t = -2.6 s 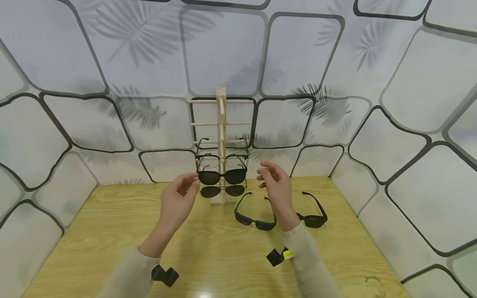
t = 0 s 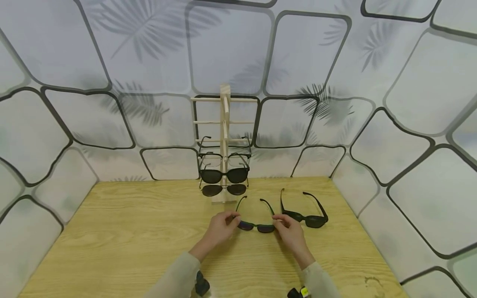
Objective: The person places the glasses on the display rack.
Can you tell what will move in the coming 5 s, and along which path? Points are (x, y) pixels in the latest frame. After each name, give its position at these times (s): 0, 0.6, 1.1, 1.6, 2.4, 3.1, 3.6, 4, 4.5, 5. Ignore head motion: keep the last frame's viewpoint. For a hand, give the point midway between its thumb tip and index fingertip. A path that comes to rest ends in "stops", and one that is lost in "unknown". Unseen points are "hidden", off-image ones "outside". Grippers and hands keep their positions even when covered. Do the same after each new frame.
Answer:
green-framed sunglasses with blue lenses: (256, 225) (258, 228) (268, 223) (276, 213) (276, 195) (260, 177) (244, 167) (236, 156) (231, 148) (228, 142)
left hand: (240, 217) (242, 216) (251, 209) (256, 199) (254, 180) (234, 166) (218, 157) (209, 147) (205, 138) (203, 133)
right hand: (273, 218) (276, 218) (287, 212) (297, 202) (299, 182) (283, 162) (269, 152) (258, 145) (253, 139) (249, 134)

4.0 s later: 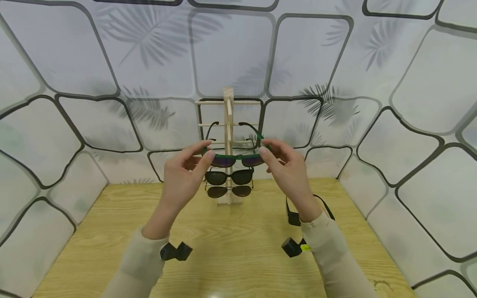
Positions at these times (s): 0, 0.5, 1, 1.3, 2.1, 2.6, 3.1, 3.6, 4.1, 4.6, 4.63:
green-framed sunglasses with blue lenses: (238, 157) (234, 150) (231, 144) (230, 142) (229, 139) stops
left hand: (212, 149) (208, 140) (206, 135) (207, 133) (207, 129) (207, 129) (207, 129) (208, 129) (204, 127) (199, 152) (200, 155)
right hand: (261, 146) (255, 140) (251, 135) (250, 133) (248, 131) (247, 131) (248, 130) (248, 130) (250, 130) (268, 149) (270, 150)

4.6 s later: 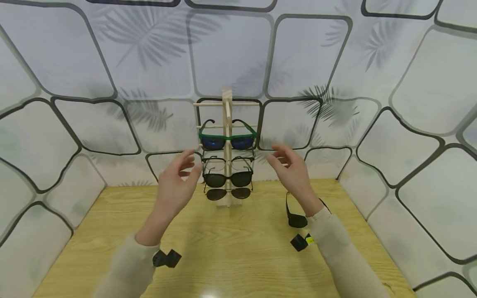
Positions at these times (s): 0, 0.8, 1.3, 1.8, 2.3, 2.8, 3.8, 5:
thick-framed black sunglasses: (298, 220) (298, 220) (298, 220) (298, 220) (311, 220) (312, 220) (313, 213) (311, 199)
left hand: (199, 157) (251, 208) (272, 218) (286, 219) (292, 216) (295, 218) (297, 208) (295, 190)
right hand: (269, 152) (297, 192) (313, 203) (322, 208) (332, 211) (331, 216) (333, 209) (337, 191)

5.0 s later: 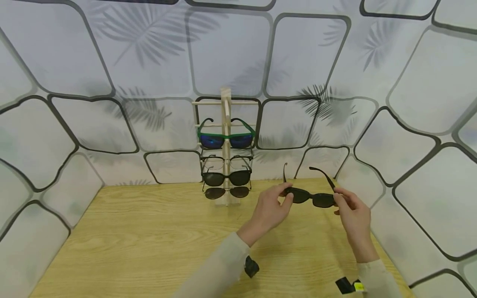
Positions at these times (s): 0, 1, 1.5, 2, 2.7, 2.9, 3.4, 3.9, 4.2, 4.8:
thick-framed black sunglasses: (311, 197) (304, 173) (300, 161) (291, 150) (277, 135) (271, 130) (256, 126) (241, 122) (236, 119) (229, 114)
left hand: (293, 189) (285, 165) (278, 154) (268, 142) (251, 127) (246, 122) (228, 117) (214, 113) (209, 109) (201, 104)
right hand: (335, 190) (330, 168) (327, 155) (320, 143) (307, 126) (302, 122) (286, 116) (271, 112) (266, 110) (258, 105)

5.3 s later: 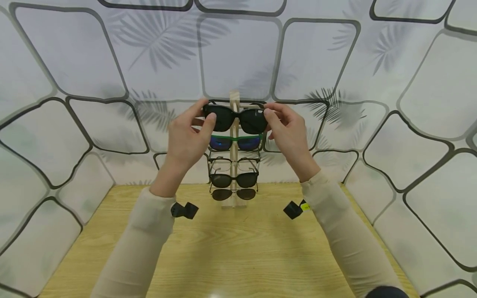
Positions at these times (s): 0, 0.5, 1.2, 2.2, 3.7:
left hand: (211, 108) (211, 107) (211, 106) (193, 144) (195, 185)
right hand: (264, 108) (262, 107) (262, 107) (270, 144) unknown

